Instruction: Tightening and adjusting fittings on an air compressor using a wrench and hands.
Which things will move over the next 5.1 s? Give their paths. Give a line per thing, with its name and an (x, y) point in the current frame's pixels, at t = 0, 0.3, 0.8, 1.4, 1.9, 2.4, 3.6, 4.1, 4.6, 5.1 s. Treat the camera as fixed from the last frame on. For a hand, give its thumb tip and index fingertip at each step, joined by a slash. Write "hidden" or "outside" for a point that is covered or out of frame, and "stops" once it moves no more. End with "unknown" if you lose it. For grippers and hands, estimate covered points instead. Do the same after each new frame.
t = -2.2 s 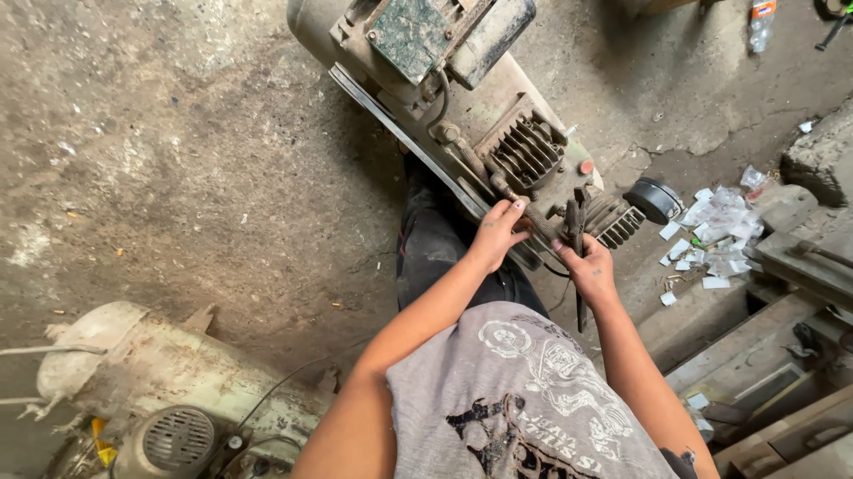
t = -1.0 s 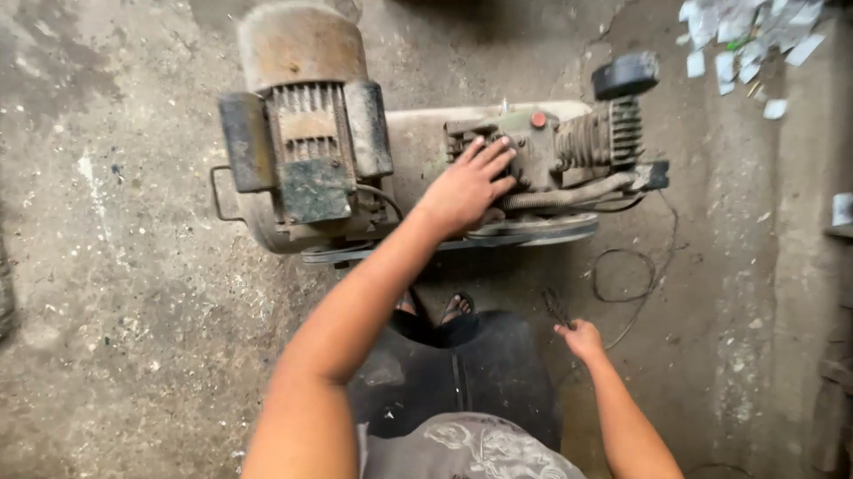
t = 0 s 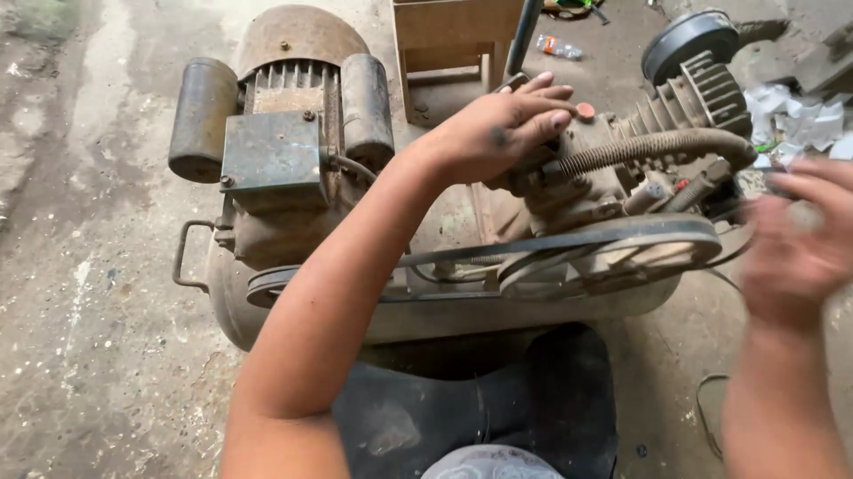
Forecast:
coiled metal pipe sleeve: (653, 145) (694, 137) (682, 142) (718, 140) (708, 140) (581, 147) (724, 136) (728, 133) (733, 129) (725, 128)
left hand: (566, 119)/(584, 118) (561, 106)/(579, 94) (365, 130)/(346, 98) (363, 127)/(333, 107) (299, 89)/(296, 85) (326, 132)/(302, 116) (432, 174)/(435, 174) (554, 181)/(531, 129) (549, 190)/(553, 141) (564, 180)/(560, 159)
right hand: (753, 201)/(763, 189) (543, 188)/(552, 161) (549, 185)/(550, 163) (570, 178)/(567, 155) (551, 166)/(571, 150) (561, 171)/(563, 144) (561, 164)/(582, 131) (570, 161)/(600, 126) (572, 155)/(603, 124) (569, 162)/(603, 127)

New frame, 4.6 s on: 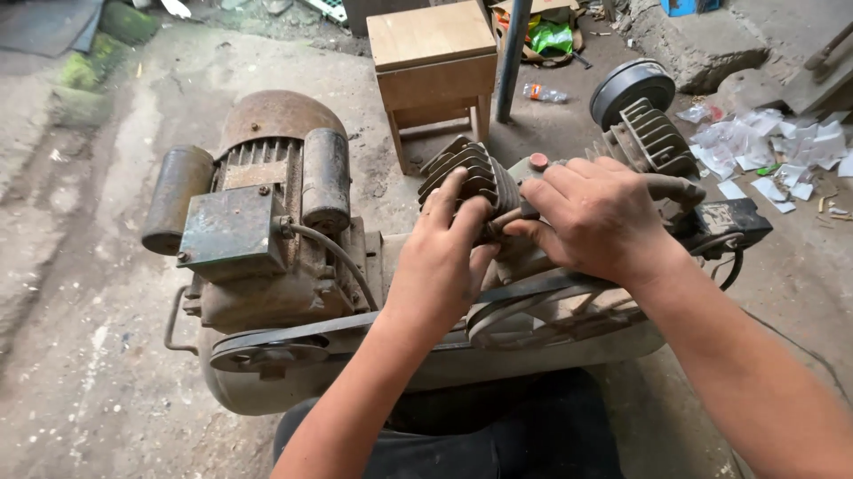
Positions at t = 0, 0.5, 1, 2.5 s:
coiled metal pipe sleeve: (658, 185) (662, 186) (662, 185) (589, 187)
left hand: (491, 252)/(483, 208) (504, 242)/(499, 221) (486, 249)/(498, 215) (526, 411)/(531, 396)
right hand: (501, 220)/(530, 188) (502, 226)/(528, 192) (513, 226)/(525, 191) (502, 235)/(494, 213)

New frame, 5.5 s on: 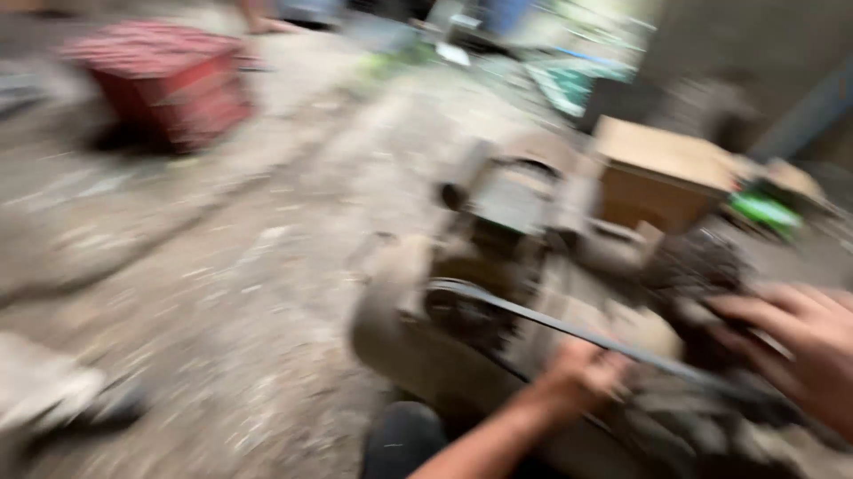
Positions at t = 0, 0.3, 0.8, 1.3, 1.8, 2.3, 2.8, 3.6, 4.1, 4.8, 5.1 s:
coiled metal pipe sleeve: hidden outside outside outside outside outside (790, 337) (789, 336) (805, 347) (834, 328) (829, 327)
hex pipe nut: hidden (736, 336) (744, 329) (745, 330) (770, 338) (751, 334) (744, 332) (747, 338) (745, 344) (734, 315) (735, 315)
left hand: (626, 360)/(637, 353) (666, 347)/(654, 322) (715, 335)/(658, 269) (715, 339)/(664, 275) (715, 341)/(670, 279) (717, 343)/(670, 279) (716, 344)/(669, 279) (713, 340)/(665, 276) (660, 352)/(633, 293) (714, 335)/(722, 304) (708, 330)/(718, 308)
right hand: (726, 343)/(722, 312) (739, 349)/(741, 320) (753, 331)/(754, 322) (745, 338)/(754, 329) (767, 346)/(765, 317) (748, 338)/(749, 320) (753, 360)/(750, 307) (740, 342)/(757, 357) (798, 350)/(812, 335) (790, 323)/(829, 311) (775, 328)/(829, 301)

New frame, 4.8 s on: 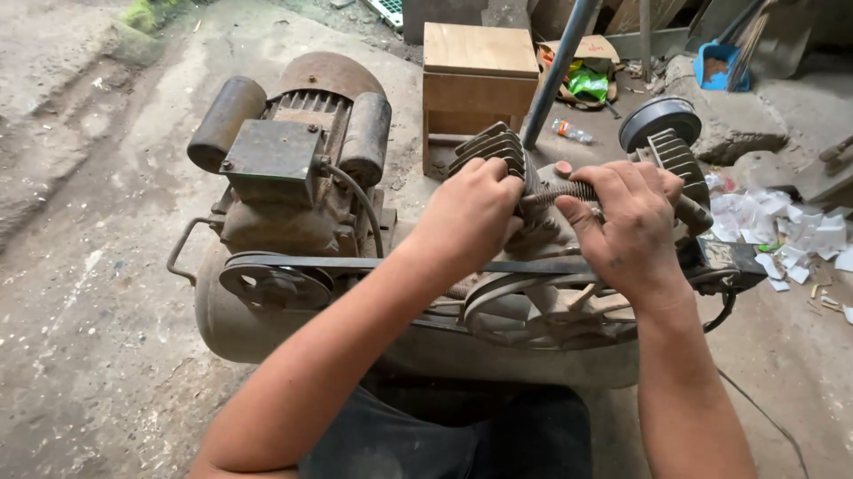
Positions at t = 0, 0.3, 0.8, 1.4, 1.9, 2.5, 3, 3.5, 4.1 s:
coiled metal pipe sleeve: (581, 192) (575, 192) (562, 197) (576, 194) (577, 192) (583, 193) (653, 199) (576, 200) (656, 201)
left hand: (511, 227)/(507, 198) (506, 224)/(505, 202) (516, 193)/(516, 190) (527, 200)/(529, 196) (528, 195)/(518, 190) (530, 193)/(523, 185) (498, 221)/(505, 211) (447, 186)/(457, 173) (479, 173)/(474, 146)
right hand: (550, 199)/(577, 177) (540, 207)/(571, 169) (531, 194)/(555, 182) (544, 190)/(568, 187) (543, 187)/(567, 190) (547, 185)/(565, 184) (532, 206)/(526, 185) (537, 201)/(559, 189) (541, 208)/(531, 188)

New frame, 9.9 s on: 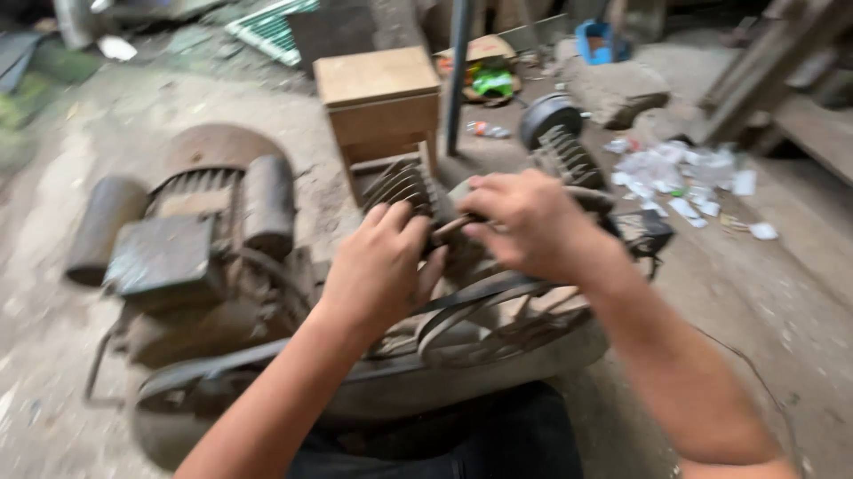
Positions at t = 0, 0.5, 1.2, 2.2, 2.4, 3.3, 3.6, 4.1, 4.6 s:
hex pipe nut: hidden hidden hidden (426, 234) (425, 236) (434, 231) (436, 229) (447, 226) (455, 212)
left hand: (444, 256)/(418, 238) (438, 254)/(421, 224) (434, 236)/(424, 225) (428, 246)/(408, 221) (302, 200)/(296, 182) (442, 234)/(436, 224) (439, 256)/(415, 224) (427, 251)/(428, 225) (448, 219)/(446, 214)

